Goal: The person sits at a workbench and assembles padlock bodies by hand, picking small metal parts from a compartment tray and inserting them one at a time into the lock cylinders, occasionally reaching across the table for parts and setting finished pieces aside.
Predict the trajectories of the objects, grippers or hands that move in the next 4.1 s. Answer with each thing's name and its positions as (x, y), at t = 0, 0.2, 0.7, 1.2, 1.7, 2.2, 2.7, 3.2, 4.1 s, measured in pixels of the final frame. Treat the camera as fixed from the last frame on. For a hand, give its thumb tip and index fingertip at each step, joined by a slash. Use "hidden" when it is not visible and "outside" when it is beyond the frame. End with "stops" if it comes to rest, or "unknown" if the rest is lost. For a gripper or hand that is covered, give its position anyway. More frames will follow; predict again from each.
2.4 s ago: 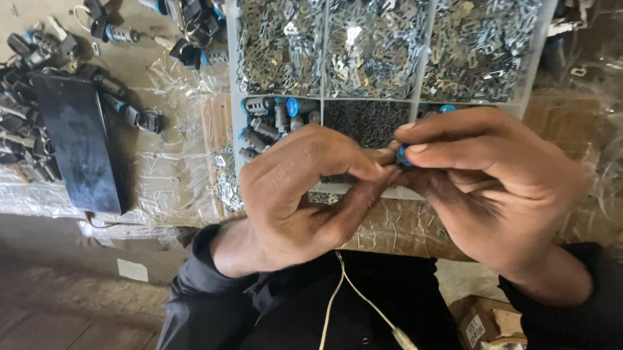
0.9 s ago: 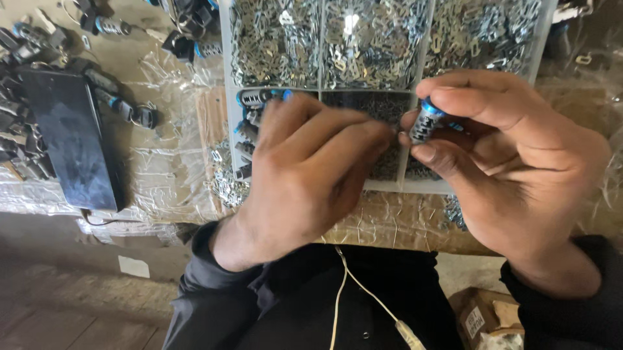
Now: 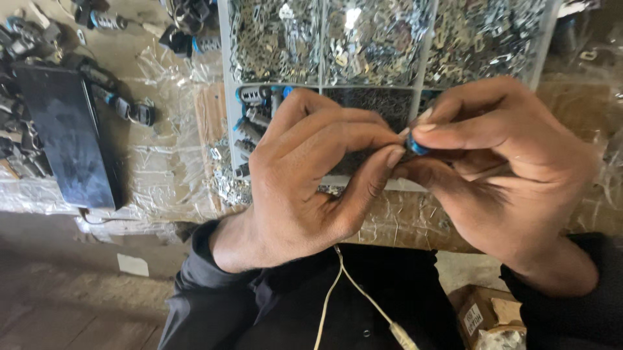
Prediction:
grey lock cylinder with blue cap: (413, 144) (410, 143) (419, 130) (403, 138) (428, 127) (431, 125) (427, 142) (428, 141) (438, 131)
left hand: (393, 154)/(387, 139) (401, 151)/(388, 136) (383, 143)/(384, 127) (388, 145)/(384, 130) (387, 150)/(378, 134) (389, 137)/(374, 126) (405, 148)/(400, 133) (405, 154)/(404, 127) (387, 141)/(389, 111)
right hand: (406, 156)/(426, 129) (408, 148)/(423, 124) (418, 141)/(435, 104) (416, 147)/(427, 125) (423, 147)/(446, 105) (421, 139)/(445, 99) (416, 152)/(443, 122) (425, 151)/(444, 123) (428, 139)/(464, 103)

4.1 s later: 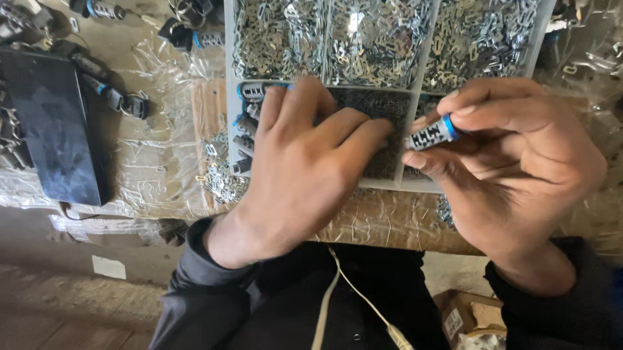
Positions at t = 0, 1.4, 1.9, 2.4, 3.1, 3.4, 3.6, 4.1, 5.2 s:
grey lock cylinder with blue cap: (432, 134) (406, 154) (427, 123) (415, 157) (441, 205) (465, 313) (419, 311) (442, 286) (523, 264)
pair of black-headed keys on a ring: hidden hidden hidden hidden hidden hidden hidden (296, 225) (472, 228)
left hand: (383, 143)/(386, 113) (381, 173)/(374, 150) (381, 137)/(384, 124) (395, 160)/(373, 139) (336, 236)/(370, 226) (434, 219)/(390, 216) (597, 109)/(573, 105) (296, 238)/(303, 240) (364, 248)/(376, 238)
right hand: (423, 142)/(458, 109) (405, 162)/(418, 147) (422, 139)/(443, 101) (408, 166)/(430, 147) (450, 230)/(463, 194) (441, 326)/(493, 306) (405, 323)/(430, 306) (425, 300)/(457, 281) (508, 284)/(566, 255)

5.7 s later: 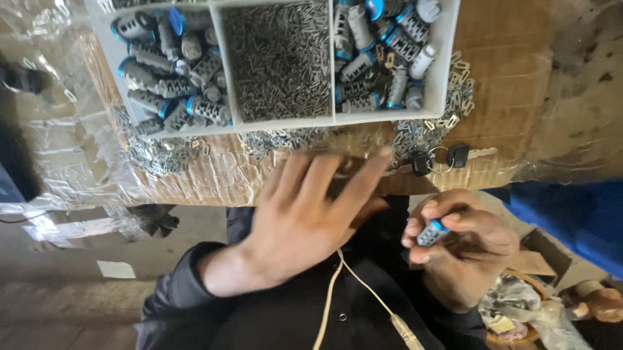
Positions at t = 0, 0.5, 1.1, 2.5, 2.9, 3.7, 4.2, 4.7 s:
grey lock cylinder with blue cap: (431, 233) (412, 251) (387, 235) (308, 255) (368, 236) (350, 218) (306, 226) (323, 237)
left hand: (372, 201)/(378, 160) (343, 206)/(351, 197) (330, 215)/(340, 197) (298, 267)/(283, 240) (319, 200)/(306, 159) (327, 227)/(327, 215) (260, 217)/(243, 192) (262, 231)/(264, 221)
right hand: (418, 255)/(449, 228) (401, 268)/(426, 240) (378, 252)/(401, 218) (317, 267)/(306, 248) (360, 249)/(372, 218) (352, 236)/(356, 199) (312, 240)/(310, 207) (326, 258)/(329, 220)

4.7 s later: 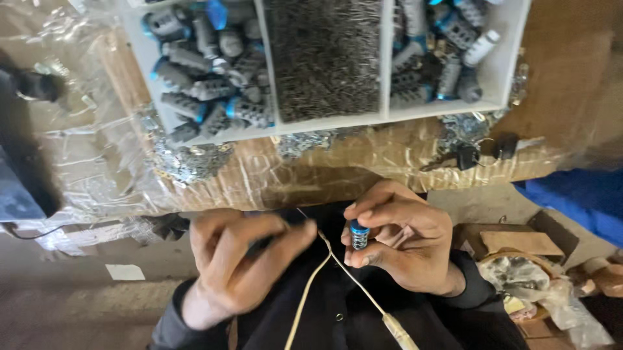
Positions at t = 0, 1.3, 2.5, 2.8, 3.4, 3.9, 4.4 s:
grey lock cylinder with blue cap: (359, 234) (448, 231) (375, 225) (350, 239) (339, 257) (362, 240) (410, 244)
left hand: (291, 231)/(295, 221) (401, 190)/(408, 151) (365, 256)/(368, 240) (343, 274)/(352, 259) (330, 275)/(336, 256) (355, 263)/(363, 254) (360, 200)/(355, 157)
right hand: (362, 255)/(365, 217) (449, 251)/(459, 223) (374, 242)/(379, 210) (355, 260)/(356, 228) (351, 278)/(340, 249) (367, 265)/(364, 228) (414, 267)/(417, 224)

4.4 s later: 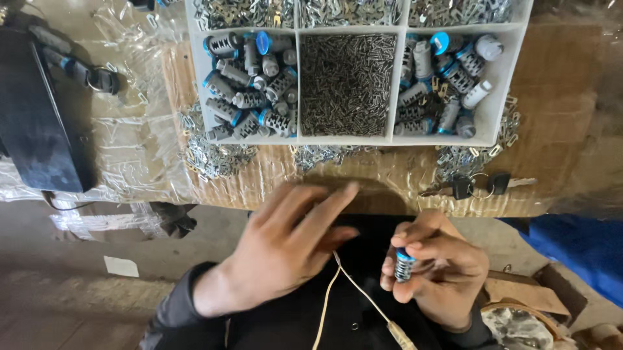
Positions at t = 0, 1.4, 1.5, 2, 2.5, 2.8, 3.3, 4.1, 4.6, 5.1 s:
grey lock cylinder with blue cap: (403, 265) (383, 241) (379, 243) (410, 247) (397, 269) (373, 247) (433, 270) (357, 229) hidden hidden
pair of black-headed keys on a ring: (480, 186) (480, 186) (480, 186) (480, 186) (480, 186) (480, 186) (480, 186) (280, 228) hidden hidden
left hand: (361, 217)/(361, 177) (346, 255)/(357, 247) (358, 254)/(368, 247) (370, 215)/(377, 173) (343, 226)/(352, 209) (342, 251)/(342, 247) (406, 267)/(426, 243) (304, 239)/(290, 224) (306, 219)/(321, 210) (335, 89)/(337, 74)
right hand: (404, 288)/(411, 247) (385, 261)/(394, 223) (375, 260)/(384, 225) (407, 262)/(419, 234) (398, 285)/(402, 252) (368, 266)/(380, 231) (438, 286)/(443, 252) (377, 235)/(366, 211) (388, 193)/(411, 170) (497, 116)/(474, 44)

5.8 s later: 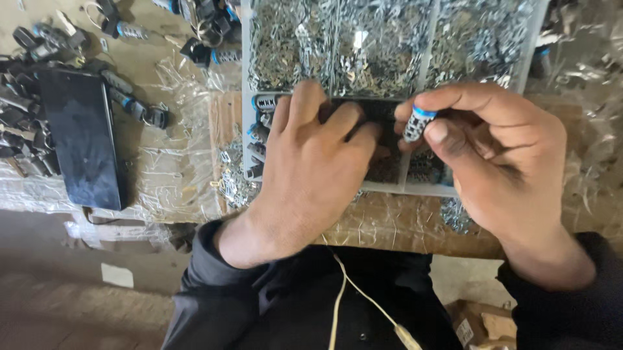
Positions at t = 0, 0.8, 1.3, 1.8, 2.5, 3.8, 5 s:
grey lock cylinder with blue cap: (418, 123) (415, 147) (437, 114) (417, 141) (406, 151) (417, 153) (433, 127)
left hand: (365, 150)/(370, 132) (395, 156)/(395, 138) (383, 149)/(376, 138) (395, 150)/(395, 133) (396, 161)/(390, 150) (397, 157)/(381, 140) (376, 150)/(389, 132)
right hand: (432, 127)/(425, 102) (425, 157)/(434, 131) (431, 141)/(458, 89) (421, 149)/(434, 120) (422, 155)/(418, 144) (409, 160)/(426, 132) (425, 146)/(456, 105)

